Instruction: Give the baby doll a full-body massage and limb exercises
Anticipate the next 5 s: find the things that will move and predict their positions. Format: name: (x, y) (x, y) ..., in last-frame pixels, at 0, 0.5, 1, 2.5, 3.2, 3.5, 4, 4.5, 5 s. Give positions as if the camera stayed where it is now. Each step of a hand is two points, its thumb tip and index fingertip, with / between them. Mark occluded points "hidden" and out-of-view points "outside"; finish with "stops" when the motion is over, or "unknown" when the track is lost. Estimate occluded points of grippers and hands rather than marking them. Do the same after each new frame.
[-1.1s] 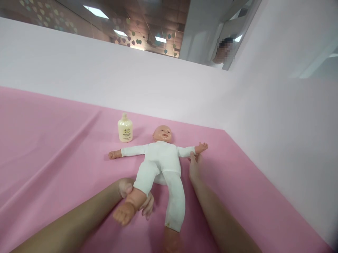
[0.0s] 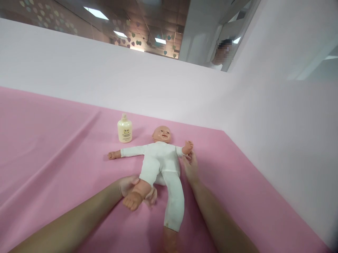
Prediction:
left hand: (136, 179)/(143, 197) (129, 217)/(143, 214) unknown
right hand: (182, 154)/(185, 147) (192, 153)/(199, 147) (183, 154)/(187, 147) (194, 151)/(201, 145) (173, 161)/(172, 152) (186, 152)/(191, 145) (196, 152)/(201, 148) (178, 158)/(180, 149) (173, 161)/(172, 152)

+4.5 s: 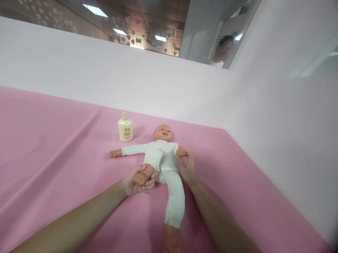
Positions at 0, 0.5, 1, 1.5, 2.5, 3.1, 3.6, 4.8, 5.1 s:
left hand: (146, 165)/(149, 176) (148, 163)/(151, 175) (135, 205)/(146, 208) (134, 213)/(146, 214) (149, 163)/(151, 175) (138, 222)/(150, 220) (136, 194)/(145, 204) (138, 200)/(147, 212) (138, 208)/(146, 216)
right hand: (179, 156)/(181, 148) (174, 160)/(173, 151) (193, 149)/(199, 143) (195, 150)/(201, 145) (173, 159)/(171, 151) (192, 150)/(197, 145) (188, 151)/(195, 144) (196, 150)/(200, 146) (198, 151)/(200, 148)

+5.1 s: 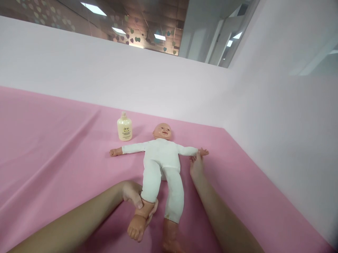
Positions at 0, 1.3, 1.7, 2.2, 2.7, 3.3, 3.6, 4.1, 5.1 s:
left hand: (137, 208)/(146, 216) (140, 181)/(145, 197) (134, 210)/(142, 219) (143, 168)/(146, 188) (149, 168)/(154, 186) (149, 167)/(155, 186) (144, 184)/(150, 201) (133, 214)/(145, 224) (149, 166)/(151, 180)
right hand: (198, 150)/(200, 147) (186, 150)/(191, 142) (196, 150)/(198, 146) (188, 150)/(194, 142) (175, 158)/(173, 148) (174, 159)/(171, 149) (175, 157)/(175, 148) (189, 149)/(195, 142) (186, 151)/(190, 142)

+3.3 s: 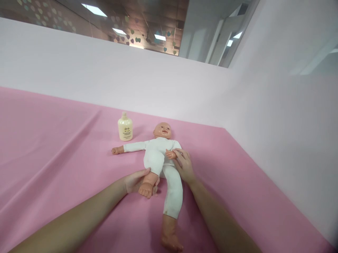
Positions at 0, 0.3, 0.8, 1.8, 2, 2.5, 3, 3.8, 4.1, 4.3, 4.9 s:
left hand: (149, 167)/(155, 185) (144, 183)/(151, 200) (134, 213)/(145, 223) (149, 165)/(151, 180) (146, 159)/(148, 175) (146, 164)/(148, 182) (137, 212)/(143, 223) (146, 156)/(147, 175) (149, 158)/(149, 175) (148, 161)/(149, 180) (142, 214)/(152, 226)
right hand: (174, 158)/(171, 149) (176, 157)/(175, 147) (190, 149)/(195, 141) (186, 150)/(190, 142) (177, 156)/(178, 147) (177, 154)/(180, 145) (197, 149)/(199, 145) (176, 156)/(178, 148) (173, 158)/(173, 150) (175, 157)/(177, 148) (193, 149)/(197, 144)

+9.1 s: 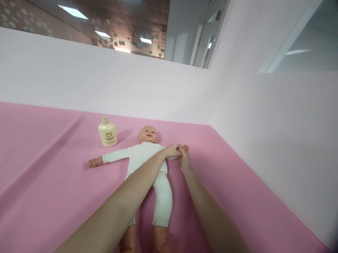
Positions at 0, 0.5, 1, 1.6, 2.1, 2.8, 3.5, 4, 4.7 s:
left hand: (183, 154)/(182, 152) (184, 150)/(183, 152) (183, 146)/(183, 151) (181, 157)/(182, 154) (183, 154)/(183, 154) (182, 145)/(184, 150) stops
right hand: (180, 145)/(178, 145) (182, 144)/(178, 145) (184, 144)/(179, 145) (181, 145)/(180, 143) (180, 145)/(179, 142) (185, 144)/(179, 143) (181, 145)/(180, 143) (186, 144)/(180, 143) (187, 144)/(180, 143)

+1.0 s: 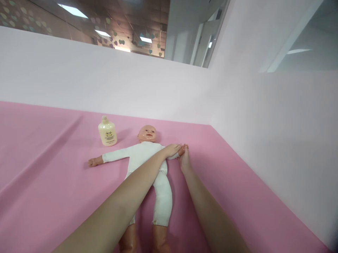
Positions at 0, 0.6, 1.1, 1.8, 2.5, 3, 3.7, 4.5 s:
left hand: (183, 145)/(184, 151) (181, 156)/(182, 153) (183, 154)/(183, 153) (182, 144)/(184, 150) (182, 144)/(184, 150) (185, 147)/(182, 152) stops

